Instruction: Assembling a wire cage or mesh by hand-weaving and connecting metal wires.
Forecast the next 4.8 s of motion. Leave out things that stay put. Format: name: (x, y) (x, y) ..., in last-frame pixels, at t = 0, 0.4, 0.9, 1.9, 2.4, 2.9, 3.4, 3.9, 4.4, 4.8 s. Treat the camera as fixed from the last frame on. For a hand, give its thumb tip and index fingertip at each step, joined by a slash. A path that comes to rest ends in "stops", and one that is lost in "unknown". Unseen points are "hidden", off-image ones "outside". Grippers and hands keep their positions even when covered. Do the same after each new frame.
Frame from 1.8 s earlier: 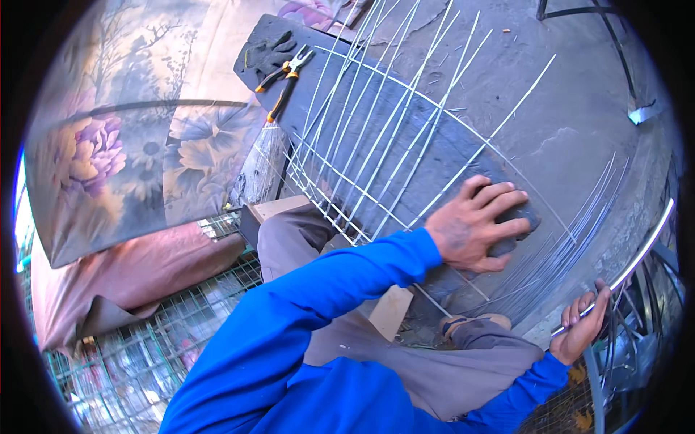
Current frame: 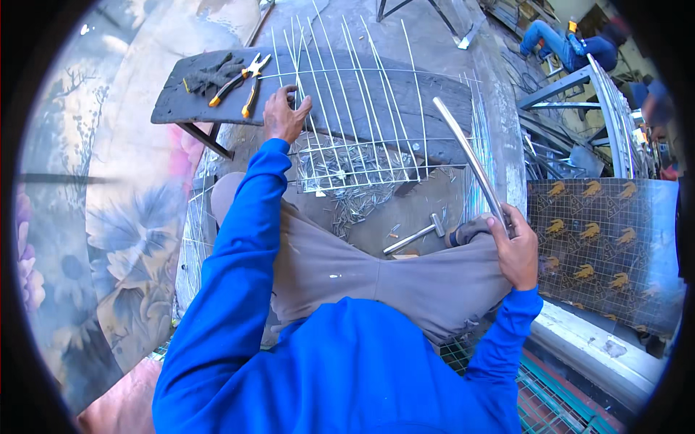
shiny metal pipe: (474, 163) (457, 186) (472, 194) (478, 180) (465, 201) (466, 202) (451, 223) (479, 186) (443, 227) (452, 214)
wire mesh panel: (353, 114) (345, 127) (346, 126) (344, 139) stops
left hand: (309, 99)/(293, 90) (306, 121)/(273, 107) (395, 197)/(394, 168) (370, 209)/(378, 221) (363, 216)/(373, 220) (363, 217)/(374, 221) stops
right hand: (491, 219)/(499, 204) (492, 237)/(496, 207) (499, 228)/(487, 209) (498, 182)/(483, 168) (466, 210)/(457, 197) (482, 227)/(474, 206) (464, 232)/(453, 220) (499, 237)/(497, 205) (459, 234)/(449, 226) (497, 249)/(493, 215)

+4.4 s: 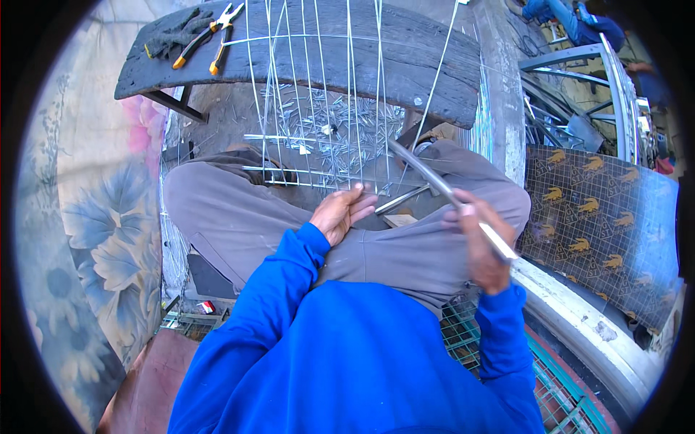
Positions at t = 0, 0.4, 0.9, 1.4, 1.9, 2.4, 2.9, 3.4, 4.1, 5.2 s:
shiny metal pipe: (453, 197) (467, 186) (537, 170) (495, 177) (531, 196) (511, 195) (504, 178) (459, 171) (541, 165) hidden
wire mesh panel: (328, 92) (328, 94) (339, 98) (338, 95) (338, 94) (337, 94) (331, 94) (333, 90) (336, 91) (337, 66)
left hand: (359, 184)/(369, 187) (358, 184)/(368, 186) (354, 182)/(366, 186) (374, 176)/(382, 179) (383, 178)/(408, 184) (376, 177)/(399, 183) (374, 173)/(399, 183) (376, 170)/(396, 183) (380, 167)/(403, 179) (307, 162)/(294, 111)
right hand: (471, 208)/(458, 196) (517, 233)/(513, 190) (557, 197)/(543, 175) (516, 200)/(501, 182) (553, 211)/(536, 196) (522, 187)/(507, 183) (529, 202)/(508, 183) (469, 179)/(458, 171) (566, 208)/(557, 184) (507, 224)/(507, 219)

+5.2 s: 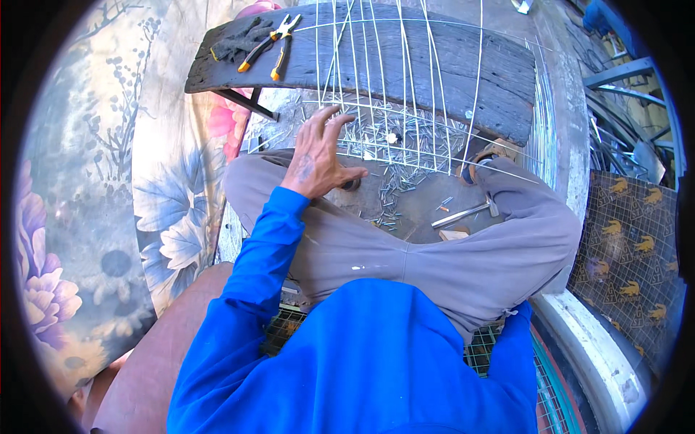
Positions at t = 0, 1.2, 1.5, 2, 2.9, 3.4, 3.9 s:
wire mesh panel: (393, 76) (383, 70) (381, 69) (376, 70) (384, 72) (393, 69) (395, 70)
left hand: (360, 167)/(349, 118) (363, 143)/(357, 96) (363, 142)/(359, 99) (362, 139)/(359, 99) (358, 137)/(353, 100) (393, 160)/(388, 103) (394, 138)/(391, 102)
right hand: (561, 256)/(563, 250) (380, 147)/(383, 100) (378, 144)/(386, 101) (381, 144)/(386, 103) (380, 158)/(382, 103) (418, 156)/(426, 110) (416, 138)/(424, 110)

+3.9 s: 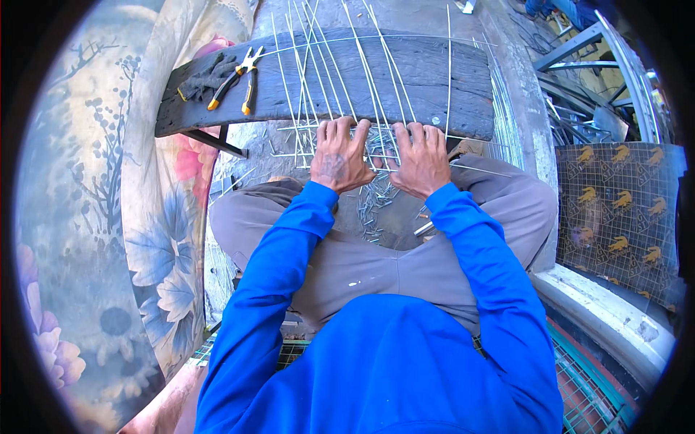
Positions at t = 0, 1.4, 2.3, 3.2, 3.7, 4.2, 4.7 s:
wire mesh panel: (367, 92) (374, 94) (360, 93) (371, 98) (380, 98) (382, 99) (395, 93)
left hand: (374, 157)/(367, 124) (436, 186)/(416, 146) (426, 196)/(412, 174) (426, 194)/(416, 174) (427, 198)/(418, 177) (428, 200)/(423, 176) (407, 178)/(391, 155)
right hand: (394, 154)/(399, 126) (433, 127)/(436, 121) (396, 97)/(416, 89) (416, 94)/(456, 71) (445, 99)/(465, 74) (457, 102)/(471, 75) (448, 94)/(466, 76)

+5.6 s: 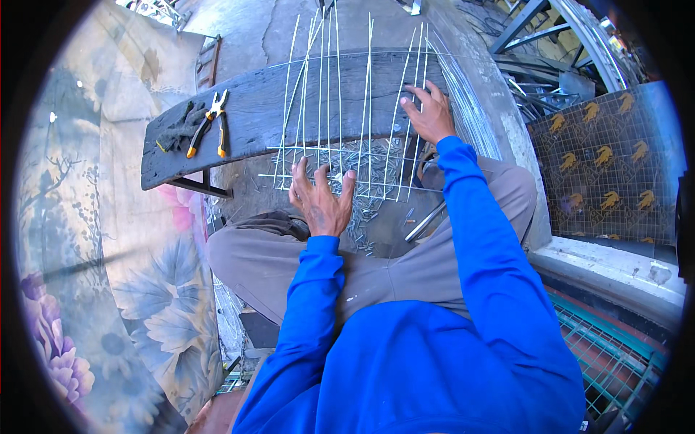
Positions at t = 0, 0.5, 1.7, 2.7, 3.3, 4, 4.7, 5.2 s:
wire mesh panel: (351, 117) (352, 118) (350, 118) (347, 117) (348, 116) (346, 116) (347, 123) (333, 124)
left hand: (351, 176)/(326, 168) (351, 176)/(325, 167) (325, 174)/(342, 172) (326, 173)/(341, 172) (327, 173)/(343, 172) (327, 172)/(342, 172) (346, 174)/(361, 181) (281, 182)/(320, 148)
right hand: (400, 100)/(409, 86) (388, 106)/(401, 87) (373, 85)/(383, 64) (394, 86)/(394, 68) (368, 77)/(383, 66) (371, 82)/(385, 68) (386, 172)/(386, 150) (360, 200)/(364, 144)

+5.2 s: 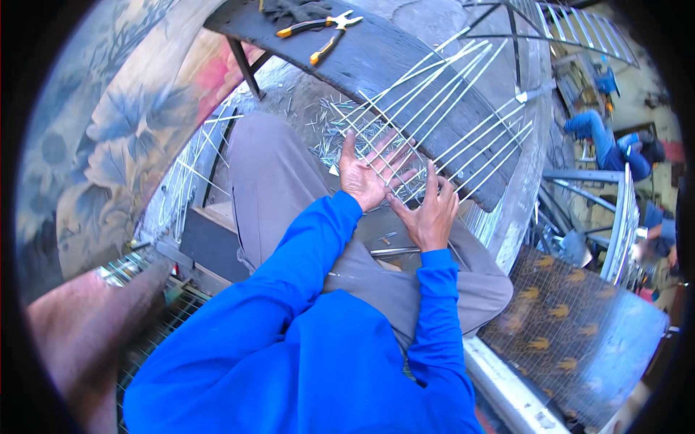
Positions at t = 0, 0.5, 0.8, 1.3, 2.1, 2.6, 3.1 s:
left hand: (346, 131)/(394, 133) (355, 122)/(403, 128) (360, 124)/(404, 130) stops
right hand: (389, 200)/(431, 163) (396, 203)/(432, 163) (398, 205)/(432, 164) (395, 206)/(429, 166) (438, 134)/(446, 124) (444, 135)/(452, 134) (438, 117)/(444, 107)

